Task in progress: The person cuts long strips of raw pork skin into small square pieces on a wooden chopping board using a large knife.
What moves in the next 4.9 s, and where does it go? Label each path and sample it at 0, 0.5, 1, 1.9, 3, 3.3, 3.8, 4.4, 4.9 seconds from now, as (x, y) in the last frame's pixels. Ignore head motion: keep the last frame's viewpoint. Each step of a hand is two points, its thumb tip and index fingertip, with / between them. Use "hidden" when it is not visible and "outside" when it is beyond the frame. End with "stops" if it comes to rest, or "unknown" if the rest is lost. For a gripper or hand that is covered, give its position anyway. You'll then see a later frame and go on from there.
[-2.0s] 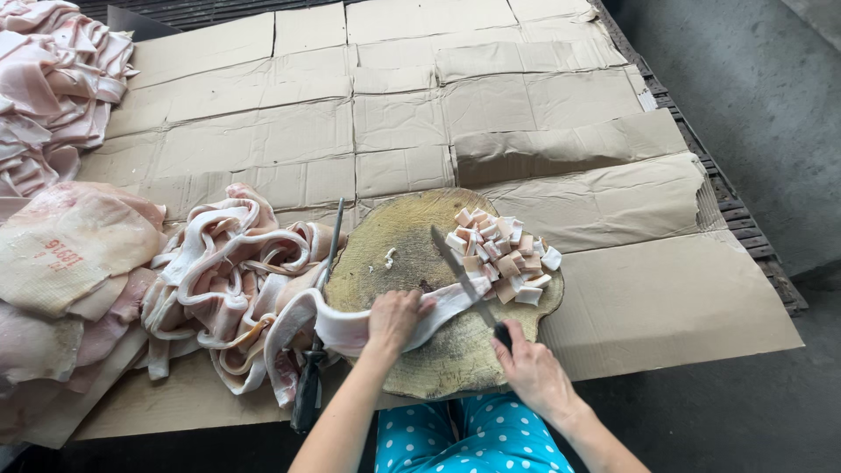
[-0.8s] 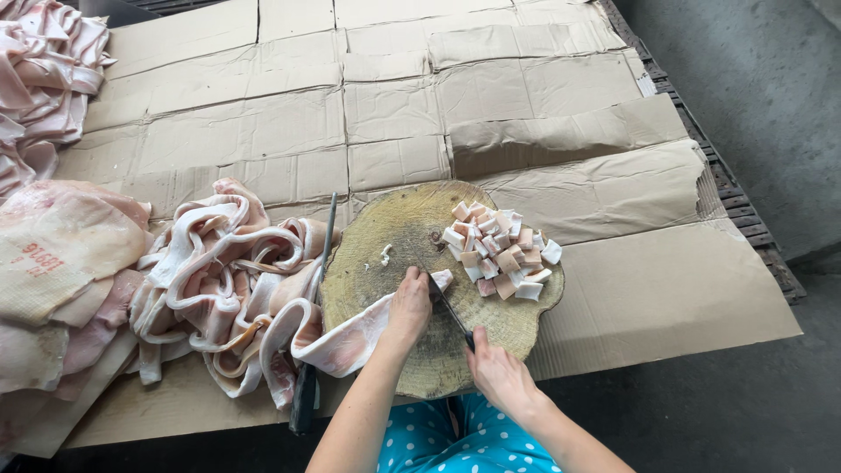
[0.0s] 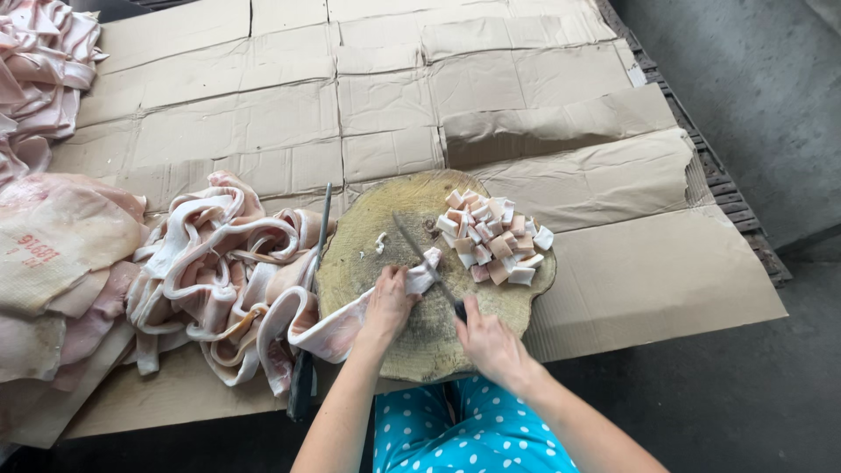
large black-handled knife: (435, 276) (436, 306) (409, 272) (433, 298) (398, 257) (429, 252) (448, 283) (437, 276) (448, 251)
left hand: (417, 299)/(404, 268) (403, 288)/(408, 274) (407, 295)/(409, 279) (389, 277)/(393, 269) (387, 278)/(399, 264) (389, 280)/(392, 249) (428, 278)/(415, 267) (415, 274)/(419, 271) (427, 277)/(421, 256)
right hand: (456, 320)/(469, 305) (455, 351)/(470, 325) (432, 311)/(442, 294) (461, 344)/(473, 328) (419, 293)/(431, 283) (445, 293)/(456, 280) (470, 332)/(484, 316) (457, 322)/(469, 308) (468, 292)/(477, 281)

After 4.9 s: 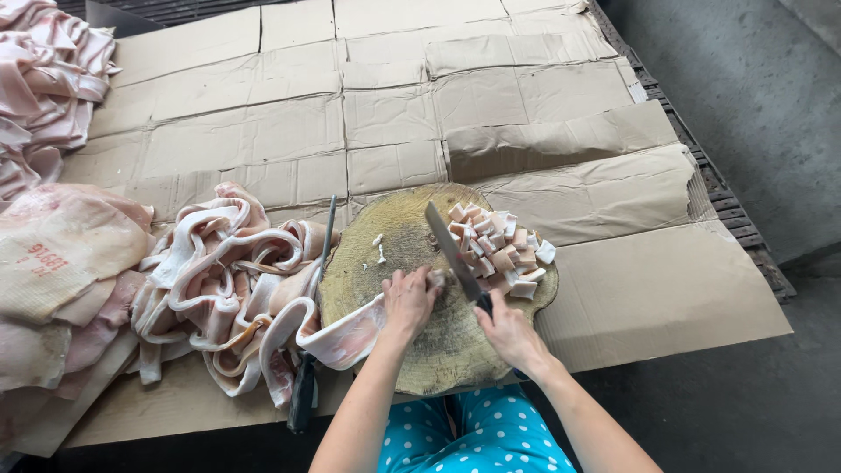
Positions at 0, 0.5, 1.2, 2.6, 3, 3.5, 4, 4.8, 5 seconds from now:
large black-handled knife: (457, 264) (454, 299) (442, 318) (456, 270) (463, 294) (449, 291) (438, 257) (453, 305) (427, 319)
long pork skin strip: (343, 338) (362, 337) (342, 324) (336, 330) (348, 330) (348, 330) (348, 330) (365, 322) (364, 326)
left hand: (436, 290)/(430, 269) (384, 305)/(374, 303) (396, 287)/(400, 276) (403, 268)/(430, 256) (430, 283)/(421, 270) (420, 278)/(426, 273) (426, 274)/(425, 266) (383, 293)/(376, 291) (380, 287)/(380, 277)
right hand: (477, 305)/(486, 294) (477, 346)/(490, 335) (466, 368)/(479, 349) (476, 317)/(486, 304) (485, 345)/(499, 332) (471, 338)/(485, 314) (456, 297)/(469, 277) (474, 351)/(488, 338) (450, 365)/(462, 349)

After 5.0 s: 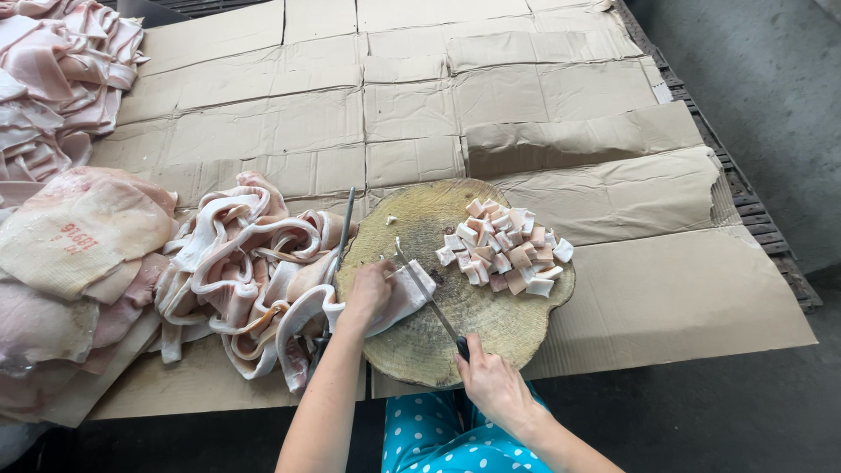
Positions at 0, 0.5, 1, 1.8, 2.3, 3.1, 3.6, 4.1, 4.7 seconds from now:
large black-handled knife: (436, 310) (435, 314) (410, 273) (436, 220) (477, 282) (452, 284) (444, 247) (461, 286) (478, 281)
long pork skin strip: (373, 315) (342, 314) (340, 312) (351, 317) (351, 317) (351, 317) (351, 317) (361, 316) (352, 303)
left hand: (390, 278)/(391, 268) (389, 274)/(394, 273) (388, 277)/(398, 267) (392, 278)/(402, 256) (435, 279)/(427, 260) (428, 271)/(432, 268) (443, 272)/(439, 257) (381, 304)/(371, 297) (426, 276)/(424, 251)
right hand: (458, 357)/(470, 342) (459, 358)/(473, 335) (433, 316)/(445, 300) (456, 273)/(467, 268) (500, 329)/(512, 319) (470, 322)/(480, 302) (465, 291)/(479, 272) (482, 331)/(495, 314) (499, 332)/(513, 316)

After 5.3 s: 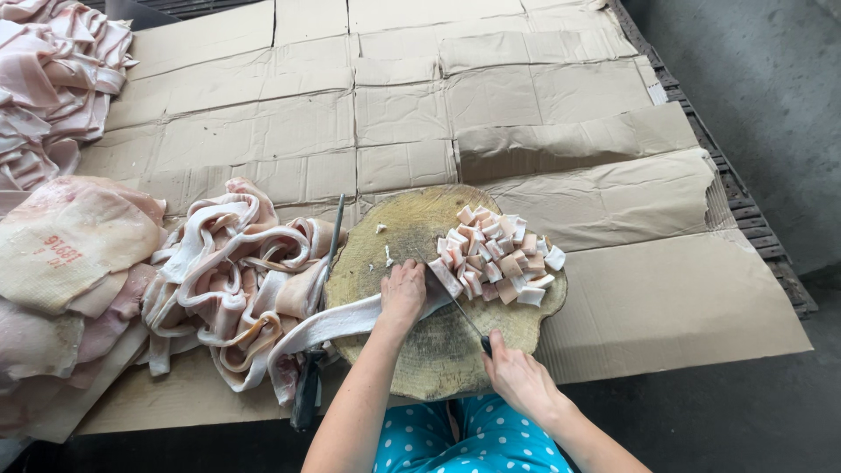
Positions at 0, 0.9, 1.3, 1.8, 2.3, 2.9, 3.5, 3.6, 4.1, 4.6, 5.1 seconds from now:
large black-handled knife: (464, 311) (429, 258) (438, 265) (472, 292) (469, 319) (438, 276) (468, 263) (470, 283) (450, 306) (443, 315) (416, 275)
long pork skin strip: (346, 319) (341, 322) (327, 329) (348, 318) (348, 318) (348, 318) (348, 318) (351, 315) (335, 325) stops
left hand: (418, 277)/(422, 272) (418, 290)/(412, 272) (384, 268)/(371, 249) (434, 291)/(425, 276) (428, 288)/(427, 281) (428, 294)/(429, 280) (426, 263)/(428, 248) (380, 264)/(367, 250) (398, 285)/(400, 270) stops
right hand: (485, 357)/(497, 334) (453, 301)/(463, 288) (464, 320)/(479, 282) (497, 341)/(507, 329) (493, 374)/(508, 351) (459, 318)/(470, 303) (490, 318)/(502, 296) (494, 338)/(505, 326) (476, 356)/(489, 344) (465, 360)/(476, 335) (440, 319)/(451, 296)

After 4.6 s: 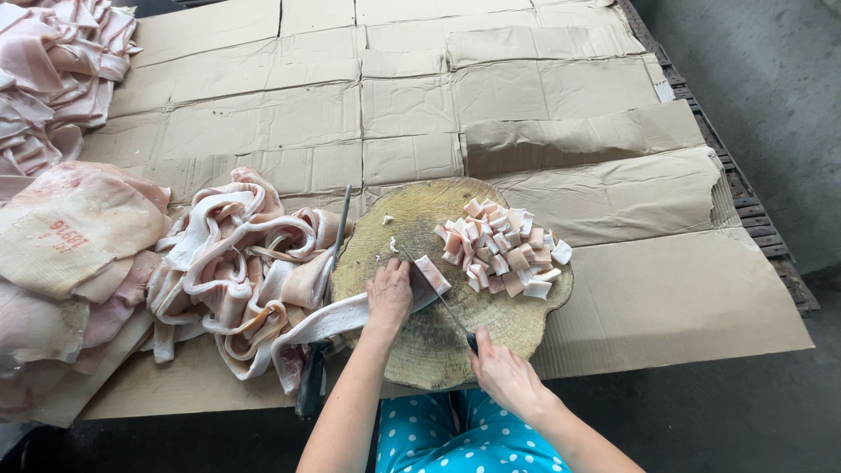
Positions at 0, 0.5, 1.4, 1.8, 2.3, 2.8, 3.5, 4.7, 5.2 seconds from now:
large black-handled knife: (448, 309) (421, 269) (443, 252) (482, 278) (469, 308) (463, 302) (459, 269) (436, 318) (419, 296)
left hand: (403, 277)/(407, 268) (405, 275)/(409, 266) (421, 285)/(417, 241) (436, 292)/(436, 268) (443, 293)/(433, 278) (431, 285)/(436, 277) (432, 260)/(424, 252) (384, 276)/(387, 276) (385, 277)/(390, 274)
right hand: (470, 354)/(481, 329) (445, 313)/(456, 290) (465, 308)/(473, 282) (506, 337)/(517, 324) (493, 361)/(506, 349) (487, 354)/(500, 333) (480, 318)/(494, 308) (462, 362)/(475, 337) (446, 342)/(459, 313)

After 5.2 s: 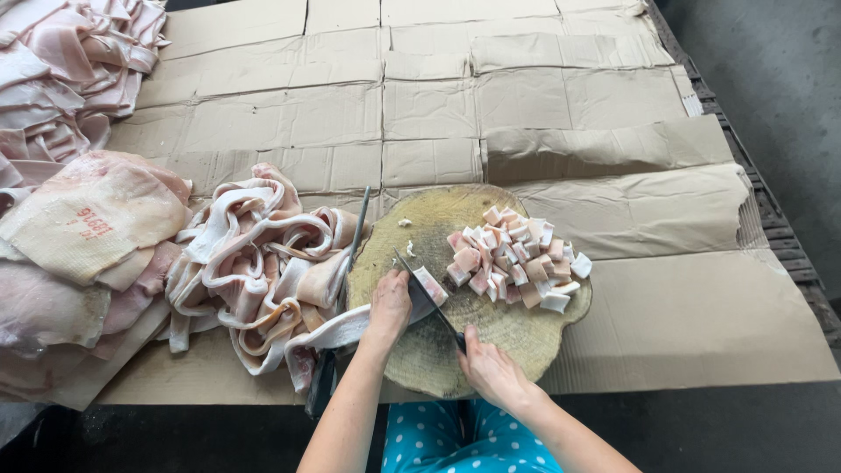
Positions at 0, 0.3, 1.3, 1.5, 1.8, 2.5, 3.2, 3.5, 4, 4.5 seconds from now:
large black-handled knife: (435, 307) (415, 276) (481, 302) (477, 305) (467, 320) (430, 261) (453, 273) (470, 332) (444, 281) (495, 282)
left hand: (401, 287)/(406, 283) (398, 292)/(406, 280) (444, 290)/(435, 274) (443, 292)/(434, 276) (431, 285)/(433, 283) (432, 295)/(434, 283) (429, 286)/(420, 275) (430, 295)/(423, 280) (437, 291)/(429, 277) (449, 261)/(454, 243)
right hand: (460, 355)/(474, 327) (439, 322)/(451, 307) (504, 356)/(517, 344) (498, 361)/(514, 346) (489, 375)/(503, 356) (452, 307)/(466, 292) (474, 320)/(488, 307) (495, 386)/(510, 367) (469, 326)/(481, 312) (513, 342)/(524, 333)

